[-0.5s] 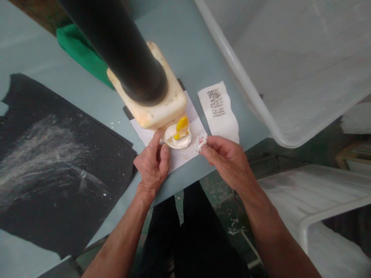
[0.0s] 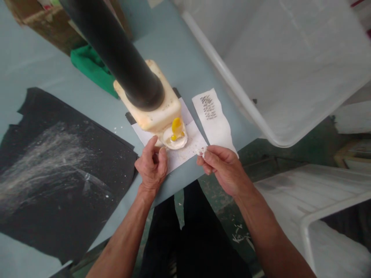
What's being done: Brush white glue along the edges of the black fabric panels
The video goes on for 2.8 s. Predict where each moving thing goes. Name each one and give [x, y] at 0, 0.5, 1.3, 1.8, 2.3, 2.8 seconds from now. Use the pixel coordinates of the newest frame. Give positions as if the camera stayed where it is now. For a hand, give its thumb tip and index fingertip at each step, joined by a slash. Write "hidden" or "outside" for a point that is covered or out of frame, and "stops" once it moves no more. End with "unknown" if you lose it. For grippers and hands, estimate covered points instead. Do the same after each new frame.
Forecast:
small white clump of dried glue: [202, 151] [211, 191] hidden hidden hidden hidden
left hand: [161, 150]/[156, 138] [151, 165]/[154, 172] outside outside/[197, 273] [205, 243]/[194, 243] [210, 192]/[199, 193]
right hand: [200, 152]/[199, 161] [209, 198]/[211, 202] [202, 188]/[205, 182] [255, 213]/[238, 207] [236, 201]/[230, 204] [225, 187]/[223, 191]

